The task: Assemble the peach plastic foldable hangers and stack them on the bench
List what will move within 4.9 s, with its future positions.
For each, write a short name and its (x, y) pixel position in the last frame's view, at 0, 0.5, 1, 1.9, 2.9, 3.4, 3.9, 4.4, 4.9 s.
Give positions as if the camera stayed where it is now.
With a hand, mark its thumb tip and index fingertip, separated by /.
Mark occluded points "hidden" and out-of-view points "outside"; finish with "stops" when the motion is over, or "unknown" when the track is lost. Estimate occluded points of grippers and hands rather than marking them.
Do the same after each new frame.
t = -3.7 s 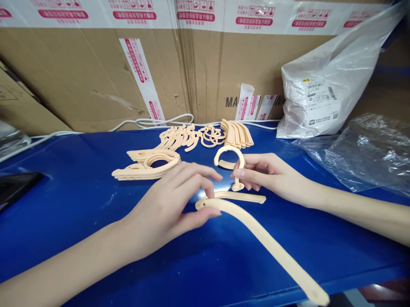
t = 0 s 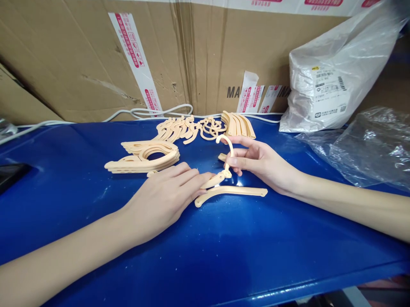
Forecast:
peach plastic hanger hook: (231, 148) (233, 149) (233, 150) (232, 150) (231, 145) (219, 141) (217, 139) (217, 147) (221, 149)
peach curved hanger arm: (205, 184) (208, 185) (209, 186) (207, 184) (197, 191) (188, 188) stops
peach curved hanger arm: (231, 190) (231, 190) (231, 190) (231, 190) (231, 190) (220, 202) (226, 183) (226, 174) (227, 176)
left hand: (204, 188)/(210, 179) (198, 187)/(210, 178) (198, 187)/(210, 178) (194, 188)/(209, 175) (226, 170)/(224, 175) (215, 165)/(219, 160) (218, 159)/(227, 161) (218, 163)/(223, 171) (219, 164)/(226, 169)
right hand: (227, 162)/(221, 142) (227, 163)/(224, 144) (226, 162)/(222, 140) (226, 162)/(221, 141) (231, 165)/(242, 151) (223, 208)/(226, 198) (233, 183)/(231, 189) (232, 177)/(231, 179) (226, 181)/(235, 182)

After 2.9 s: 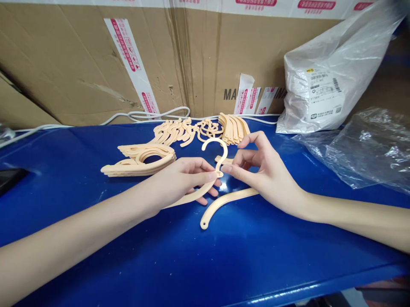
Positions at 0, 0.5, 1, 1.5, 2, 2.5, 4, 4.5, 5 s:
peach plastic hanger hook: (225, 149) (212, 146) (211, 143) (210, 152) (215, 153) (215, 151) (221, 157) (221, 157) (216, 152)
peach curved hanger arm: (191, 196) (182, 193) (181, 192) (180, 195) (181, 195) (181, 198) stops
peach curved hanger arm: (231, 197) (214, 207) (220, 187) (220, 179) (221, 180) (223, 179) (235, 186) (232, 168) (220, 155)
left hand: (220, 174)/(218, 179) (209, 169)/(213, 165) (212, 163)/(221, 165) (212, 167)/(217, 175) (213, 168)/(220, 173) (213, 171)/(221, 168) (218, 180)/(223, 188) stops
right hand: (225, 170)/(235, 155) (217, 213)/(220, 202) (226, 187)/(225, 193) (226, 181)/(225, 183) (220, 185)/(230, 186) (220, 184)/(230, 184) (218, 189)/(225, 184) (219, 183)/(227, 174) (220, 181)/(223, 170)

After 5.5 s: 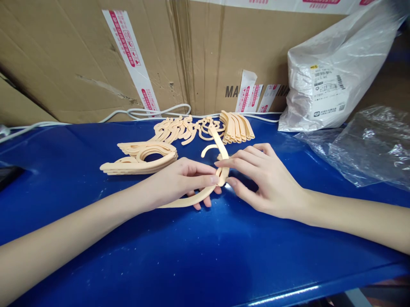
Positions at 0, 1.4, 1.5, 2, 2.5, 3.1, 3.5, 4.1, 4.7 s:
peach plastic hanger hook: (216, 148) (232, 144) (233, 146) (233, 153) (238, 156) (236, 154) (240, 155) (242, 147) (239, 146)
peach curved hanger arm: (189, 200) (243, 173) (243, 173) (245, 174) (249, 177) (231, 181) (225, 186) (231, 170) (228, 171)
peach curved hanger arm: (222, 149) (233, 132) (233, 134) (234, 145) (238, 149) (241, 150) (244, 149) (251, 142) (246, 135)
peach notched hanger end piece: hidden (233, 159) (229, 161) (223, 160) (215, 164) (206, 174) (208, 178) (207, 172) (213, 171)
peach notched hanger end piece: hidden (235, 162) (231, 164) (224, 165) (219, 160) (216, 167) stops
left hand: (223, 180)/(225, 188) (236, 190)/(228, 167) (235, 188)/(221, 172) (229, 189)/(221, 169) (232, 194)/(218, 172) (190, 192)/(200, 186) (184, 188)/(195, 179) (215, 173)/(196, 178) (217, 174)/(205, 180)
right hand: (227, 180)/(218, 167) (250, 141)/(249, 142) (250, 142)/(248, 143) (247, 148)/(247, 152) (250, 151)/(250, 156) (233, 186)/(242, 182) (230, 189)/(233, 184) (234, 176)/(233, 169) (233, 174)/(223, 165)

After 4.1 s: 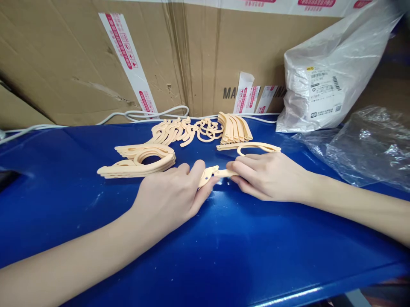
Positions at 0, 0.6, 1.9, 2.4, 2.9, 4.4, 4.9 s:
peach plastic hanger hook: (240, 150) (237, 149) (234, 153) (232, 157) stops
peach curved hanger arm: (229, 173) (225, 173) (230, 179) stops
peach curved hanger arm: (249, 145) (243, 137) (240, 143) (237, 149) stops
peach notched hanger end piece: (204, 177) (210, 175) (209, 183) hidden hidden (208, 186) (208, 186)
left hand: (213, 177)/(194, 181) (215, 178)/(203, 184) (215, 187)/(198, 189) (215, 189)/(192, 191) (214, 187)/(197, 185) (214, 187)/(196, 189) (215, 187)/(195, 190)
right hand: (232, 179)/(231, 172) (231, 177)/(221, 167) (230, 187)/(233, 180) (231, 187)/(231, 185) stops

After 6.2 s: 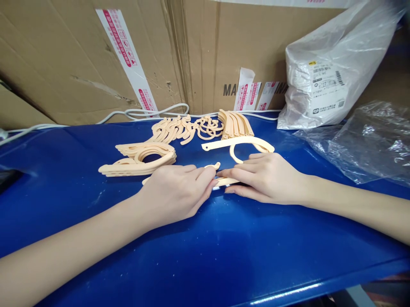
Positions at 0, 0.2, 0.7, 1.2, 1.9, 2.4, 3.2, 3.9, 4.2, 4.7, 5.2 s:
peach plastic hanger hook: (232, 151) (227, 148) (231, 171) (234, 175) (229, 160) (229, 158) (230, 156) (230, 156) (230, 159) (229, 168) (228, 167)
peach curved hanger arm: (231, 181) (230, 177) (239, 186) (244, 196) (240, 203) (236, 200) (239, 203) (239, 204) (236, 200) (234, 183) (231, 187)
peach curved hanger arm: (238, 140) (234, 137) (235, 160) (238, 166) (235, 153) (233, 151) (235, 147) (234, 147) (235, 150) (236, 159) (237, 166)
peach notched hanger end piece: (210, 180) (208, 182) (143, 179) (145, 176) (184, 163) (221, 177) (224, 183) (225, 203) (223, 196) (219, 172) (219, 165)
left hand: (216, 181)/(204, 184) (210, 177)/(202, 182) (207, 179)/(200, 183) (214, 187)/(203, 191) (220, 193)/(214, 198) (218, 177)/(207, 170) (228, 205)/(219, 191) (224, 219)/(226, 202) (219, 204)/(224, 196) (212, 173)/(217, 168) (208, 168)/(206, 169)
right hand: (228, 188)/(224, 177) (230, 187)/(223, 172) (240, 160)/(234, 153) (242, 172)/(236, 167) (236, 157)/(231, 151) (237, 156)/(232, 150) (238, 153)/(234, 147) (239, 153)/(234, 148) (238, 156)/(233, 150) (234, 165)/(228, 159) (235, 160)/(228, 161)

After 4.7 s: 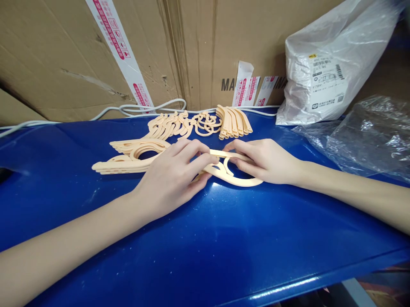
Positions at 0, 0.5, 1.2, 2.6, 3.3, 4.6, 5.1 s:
peach plastic hanger hook: (226, 164) (225, 163) (222, 179) hidden (205, 181) (211, 175) (208, 173)
peach curved hanger arm: (232, 179) (228, 184) (211, 198) (207, 191) (203, 161) (205, 154) (205, 153)
peach curved hanger arm: (233, 155) (234, 162) (230, 185) (220, 218) (211, 206) (214, 202) (214, 199)
peach notched hanger end piece: (217, 168) (216, 161) (213, 174) (213, 197) (209, 166) (211, 158) (209, 158)
peach notched hanger end piece: hidden hidden hidden (223, 172) (252, 174) hidden (250, 175)
left hand: (208, 169)/(214, 164) (204, 164)/(202, 165) (197, 160)/(194, 166) (193, 220)/(206, 203) (192, 168)/(197, 172) (198, 168)/(205, 162) (197, 163)/(201, 161)
right hand: (232, 161)/(226, 155) (233, 156)/(225, 157) (226, 171)/(218, 166) (233, 157)/(220, 158) (234, 164)/(232, 171) (224, 183)/(212, 184) (230, 168)/(241, 163)

